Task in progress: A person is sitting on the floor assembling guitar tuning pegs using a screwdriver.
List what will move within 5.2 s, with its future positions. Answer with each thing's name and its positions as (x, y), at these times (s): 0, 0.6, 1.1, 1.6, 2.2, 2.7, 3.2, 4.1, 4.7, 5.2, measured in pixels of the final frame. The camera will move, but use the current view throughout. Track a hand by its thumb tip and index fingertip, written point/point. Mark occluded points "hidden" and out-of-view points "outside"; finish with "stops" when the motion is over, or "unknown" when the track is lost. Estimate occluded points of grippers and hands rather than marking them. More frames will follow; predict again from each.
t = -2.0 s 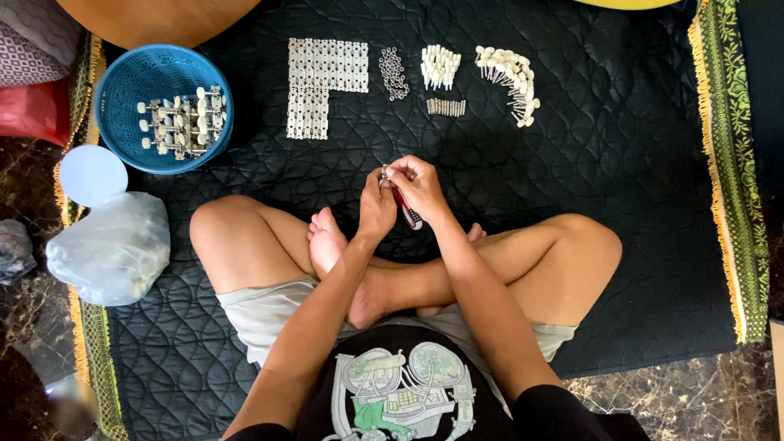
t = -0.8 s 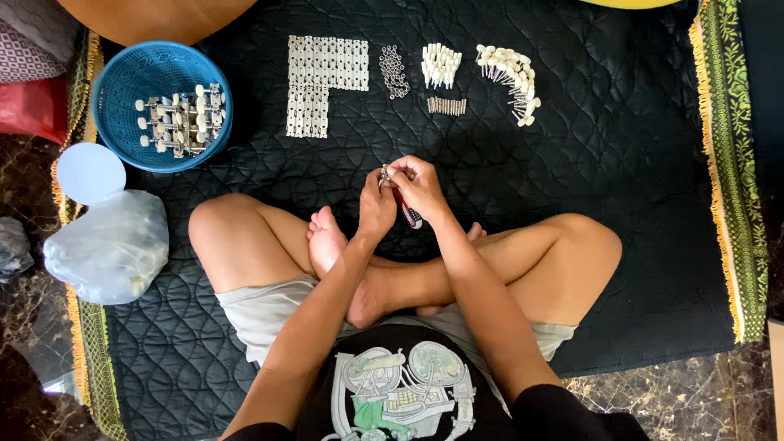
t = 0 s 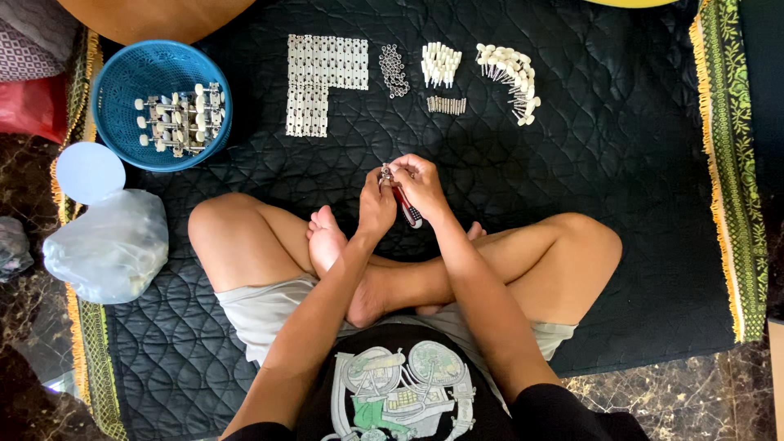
red-handled screwdriver: (405, 206) (406, 209) (412, 163) (409, 176) (407, 179) (407, 179) (407, 177) (412, 176) stops
metal tuning peg with cream knob: (386, 174) (384, 172) (381, 171) (378, 168) (379, 169) (378, 169) (375, 168) stops
left hand: (383, 181)/(384, 169) (377, 177)/(377, 164) (377, 177)/(374, 164) (377, 176)/(372, 161) (376, 177)/(372, 161) (375, 177)/(369, 159) (373, 179)/(364, 158) (371, 180)/(356, 155) stops
right hand: (391, 168)/(388, 165) (398, 186)/(407, 187) (414, 177)/(418, 165) (413, 188)/(413, 172) (408, 190)/(408, 175) (409, 190)/(407, 173) (412, 184)/(408, 171) (417, 181)/(423, 168) (429, 165)/(425, 175) (426, 171)/(427, 168)

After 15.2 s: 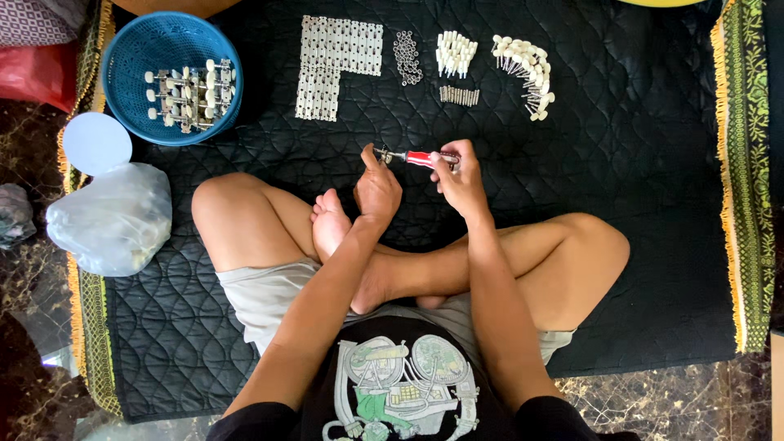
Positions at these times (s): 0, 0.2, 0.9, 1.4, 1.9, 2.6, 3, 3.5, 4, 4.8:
red-handled screwdriver: (420, 158) (421, 161) (420, 160) (420, 161) (421, 162) (421, 162) (426, 169) (426, 177) (424, 181) (430, 185)
metal tuning peg with cream knob: (385, 156) (386, 155) (384, 154) (386, 154) (385, 156) (386, 155) (387, 159) (394, 166) (392, 177) (374, 186)
left hand: (384, 166)/(371, 145) (384, 166)/(372, 144) (384, 166)/(370, 142) (383, 167)/(369, 142) (385, 169)/(371, 143) (386, 166)/(375, 145) (385, 164)/(380, 150) (392, 173)/(394, 160) (388, 188)/(391, 171) (376, 204)/(365, 168)
right hand: (434, 154)/(441, 149) (435, 153)/(437, 157) (430, 162)/(437, 155) (426, 163)/(432, 158) (426, 164)/(431, 158) (432, 157)/(433, 160) (428, 174)/(438, 168) (426, 191)/(434, 178) (424, 193)/(435, 180) (422, 184)/(431, 176)

